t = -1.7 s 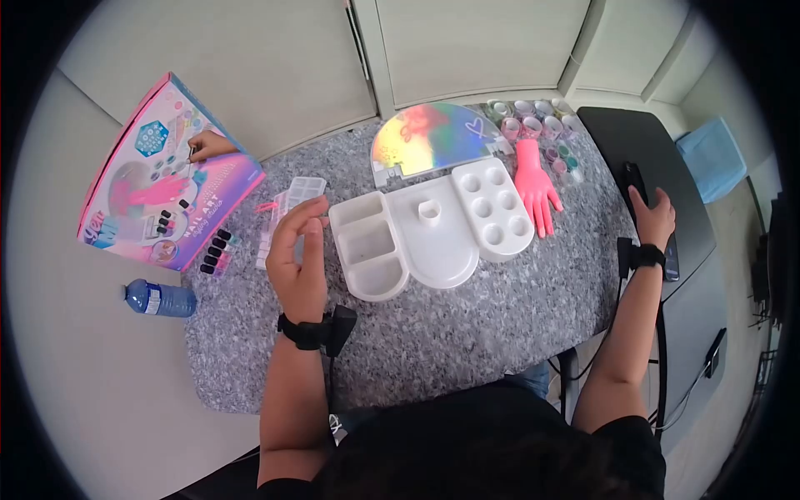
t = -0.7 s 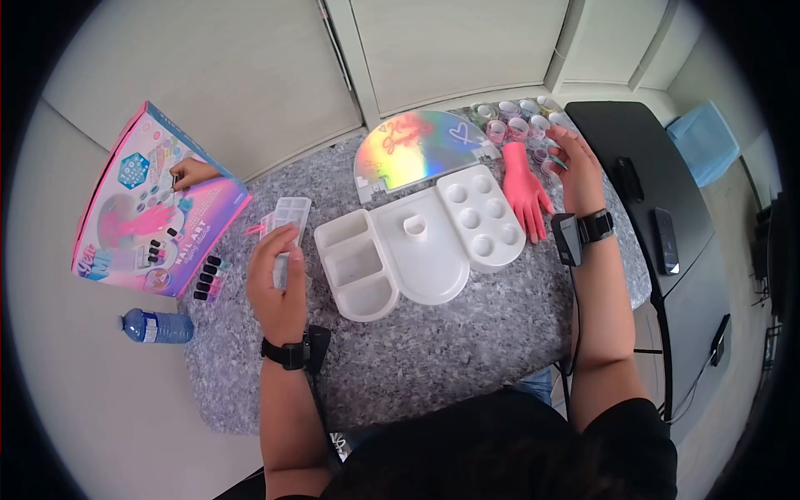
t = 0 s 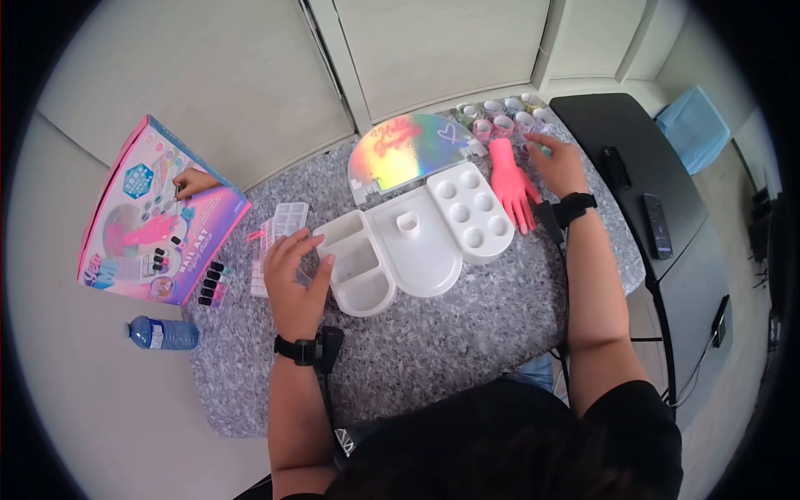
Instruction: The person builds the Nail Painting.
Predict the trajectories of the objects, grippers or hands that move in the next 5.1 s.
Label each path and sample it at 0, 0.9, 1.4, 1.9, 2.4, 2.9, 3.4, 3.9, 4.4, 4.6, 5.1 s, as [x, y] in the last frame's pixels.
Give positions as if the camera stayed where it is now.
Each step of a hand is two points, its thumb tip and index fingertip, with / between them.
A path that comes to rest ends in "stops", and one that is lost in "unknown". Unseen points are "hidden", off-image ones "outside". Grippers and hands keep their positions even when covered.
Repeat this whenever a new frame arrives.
purple glitter pot: [520, 160] [448, 190] stops
green glitter pot: [534, 157] [534, 157] [550, 153] [517, 163] [473, 177] stops
pink glitter pot: [536, 158] [536, 158] hidden hidden hidden hidden [496, 179] [462, 212] stops
teal glitter pot: [549, 157] [549, 157] [549, 157] [549, 157] [549, 157] [549, 157] [549, 157] [549, 157] [537, 153] [496, 190] [486, 202]
right hand: [527, 147]/[527, 136] [454, 195]/[448, 175] [532, 147]/[532, 138] [526, 150]/[532, 146] [476, 184]/[476, 170] [538, 161]/[534, 149] [501, 181]/[499, 154] [473, 209]/[466, 184] [534, 159]/[536, 146] [502, 200]/[499, 182] [545, 178]/[537, 159]

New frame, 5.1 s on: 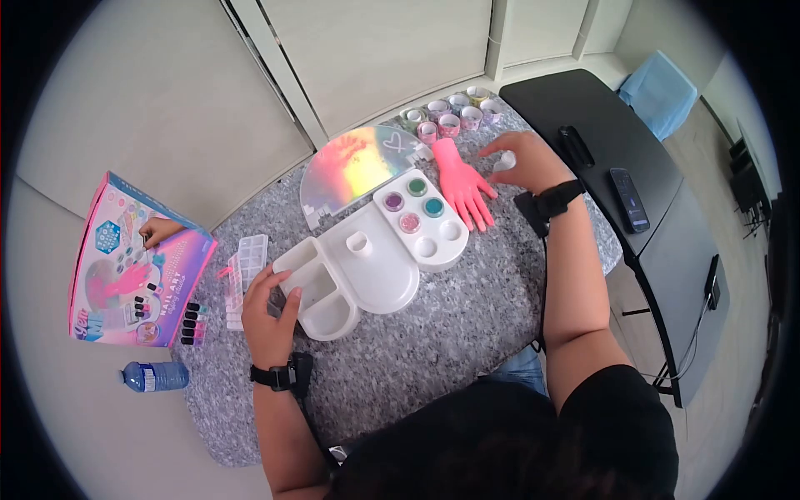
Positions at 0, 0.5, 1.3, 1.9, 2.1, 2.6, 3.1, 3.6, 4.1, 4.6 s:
silver glitter pot: hidden [492, 173] [429, 236] [427, 247] stops
white glitter pot: [508, 159] [508, 159] [508, 159] [508, 159] [508, 159] [441, 204] [448, 233] [446, 232] [442, 230] [427, 238]
right hand: [497, 171]/[485, 153] [496, 182]/[479, 164] [448, 240]/[435, 222] [439, 247]/[430, 227] [501, 158]/[500, 135] [460, 213]/[438, 187] [464, 242]/[447, 223] [460, 232]/[451, 217] [453, 234]/[443, 217] [403, 228]/[375, 194]

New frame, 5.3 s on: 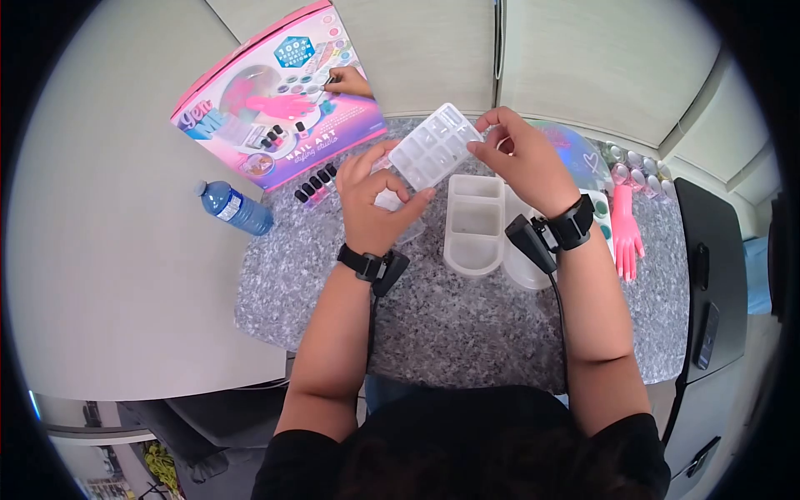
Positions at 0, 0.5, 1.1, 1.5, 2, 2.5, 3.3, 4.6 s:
clear compartment case of nails: [435, 147] [481, 152] [476, 165] [474, 151] stops
white adhesive tab sheet: [388, 201] [382, 202] [380, 201] [418, 180] [474, 173] [471, 174] hidden hidden
transparent sticker sheet: [410, 229] [410, 229] [410, 229] [410, 229] [410, 229] [410, 229] [418, 211] [465, 164]
colorful nail sticker sheet: [387, 166] [387, 166] [387, 166] [387, 166] [387, 166] [387, 166] [387, 166] [404, 182]
left hand: [422, 190]/[399, 197] [370, 203]/[356, 189] [376, 192]/[363, 171] [396, 171]/[387, 153] [403, 193]/[390, 171] [398, 200]/[386, 173] [405, 210]/[399, 173] [410, 202]/[384, 191]
right hand: [472, 146]/[483, 131] [503, 136]/[509, 123] [490, 140]/[498, 121] [444, 182]/[458, 168] [489, 166]/[493, 162] [483, 167]/[484, 167] [446, 210]/[449, 188] [478, 174]/[470, 170]

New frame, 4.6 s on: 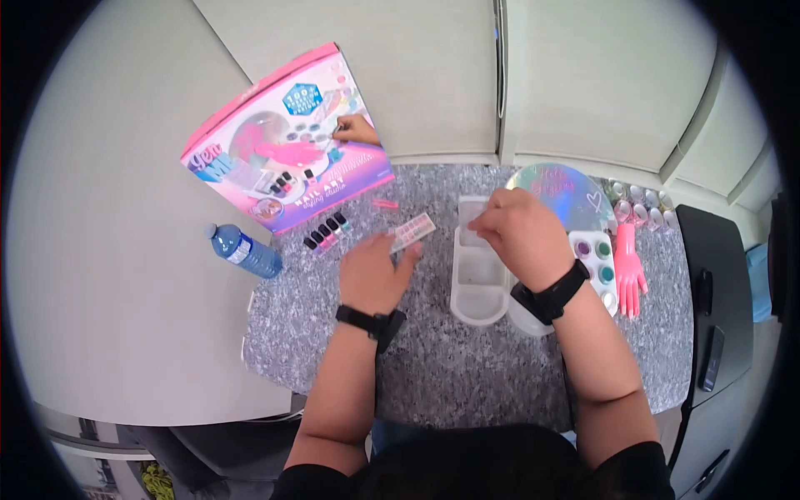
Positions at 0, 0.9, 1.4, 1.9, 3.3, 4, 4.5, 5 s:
colorful nail sticker sheet: [411, 231] [419, 245] [418, 238] [481, 232] hidden hidden hidden hidden
small pink nail tool: [386, 204] hidden hidden hidden [430, 255] [446, 246] [461, 235] [451, 237]
left hand: [418, 252]/[391, 240] [414, 257]/[411, 234] [418, 242]/[410, 231] [419, 241]/[414, 218] [419, 257]/[413, 237] [399, 282]/[392, 266] [434, 250]/[426, 240] [440, 258]/[439, 248]
right hand: [484, 225]/[476, 222] [479, 251]/[471, 229] [472, 247]/[463, 213] [502, 224]/[508, 219] [451, 256]/[444, 246] [455, 249]/[452, 237] [461, 242]/[453, 227] [460, 241]/[457, 217]

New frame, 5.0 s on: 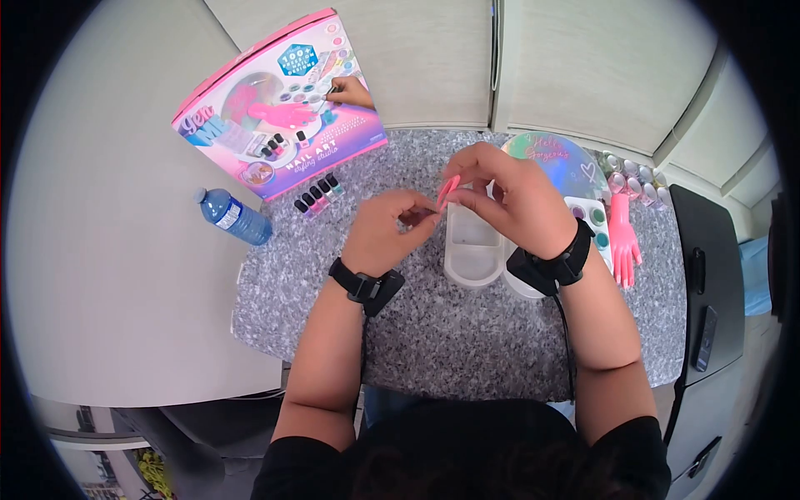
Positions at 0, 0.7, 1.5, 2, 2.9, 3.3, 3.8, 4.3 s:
small pink nail tool: [448, 190] [440, 207] [497, 200] [496, 193] [466, 183] stops
green nail foil roll: [610, 161] [610, 161] [610, 161] [610, 161] [610, 161] [611, 166] [564, 171] [485, 322]
silver patterned nail foil roll: [630, 167] [630, 167] hidden hidden hidden hidden [580, 160] [498, 292]
left hand: [434, 216]/[434, 207] [434, 230]/[429, 220] [443, 217]/[443, 198] [445, 228]/[445, 211] [428, 229]/[429, 217] [420, 226]/[417, 214] [412, 216]/[409, 204] [483, 279]/[487, 268]
right hand: [456, 194]/[454, 169] [447, 208]/[446, 191] [505, 192]/[510, 185] [506, 186]/[508, 184] [618, 162]/[624, 156] [612, 165]/[614, 165] [593, 180]/[580, 173] [504, 322]/[503, 302]

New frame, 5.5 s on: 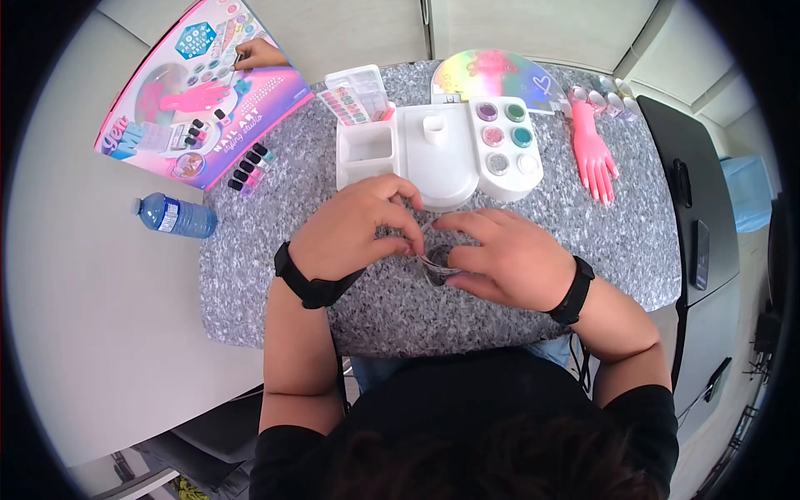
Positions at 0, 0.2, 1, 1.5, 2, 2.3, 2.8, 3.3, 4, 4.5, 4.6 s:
green nail foil roll: [440, 266] [444, 265] [447, 258] [434, 239] [442, 236] [475, 227] [475, 227] [475, 227] [475, 227] [480, 245] [479, 243]
silver patterned nail foil roll: [447, 258] [446, 263] [447, 254] [437, 238] [445, 234] [478, 226] [478, 226] [478, 226] [478, 226] hidden hidden
bluish nail foil roll: [606, 84] [606, 84] [606, 84] [606, 84] [606, 84] [606, 84] [608, 88] [556, 156] [518, 221] [479, 238] [477, 238]
yellowish nail foil roll: [624, 89] [624, 89] [624, 89] [624, 89] [624, 89] [624, 89] [603, 100] [559, 125] [562, 204] stops
left hand: [405, 253]/[414, 247] [411, 268]/[417, 260] [427, 278]/[427, 260] [433, 269]/[432, 242] [435, 211]/[429, 192] [428, 226]/[413, 229] [444, 233]/[429, 234] [449, 228]/[429, 228] [459, 235]/[456, 219] [450, 247]/[447, 227] [446, 251]/[438, 233]
right hand: [456, 281]/[459, 261] [453, 294]/[466, 273] [466, 275]/[465, 247] [465, 270]/[463, 242] [460, 267]/[450, 249] [539, 127]/[544, 106] [614, 84]/[611, 82] [588, 145]/[570, 137] [523, 241]/[527, 226] [496, 258]/[493, 239] [502, 266]/[500, 245]

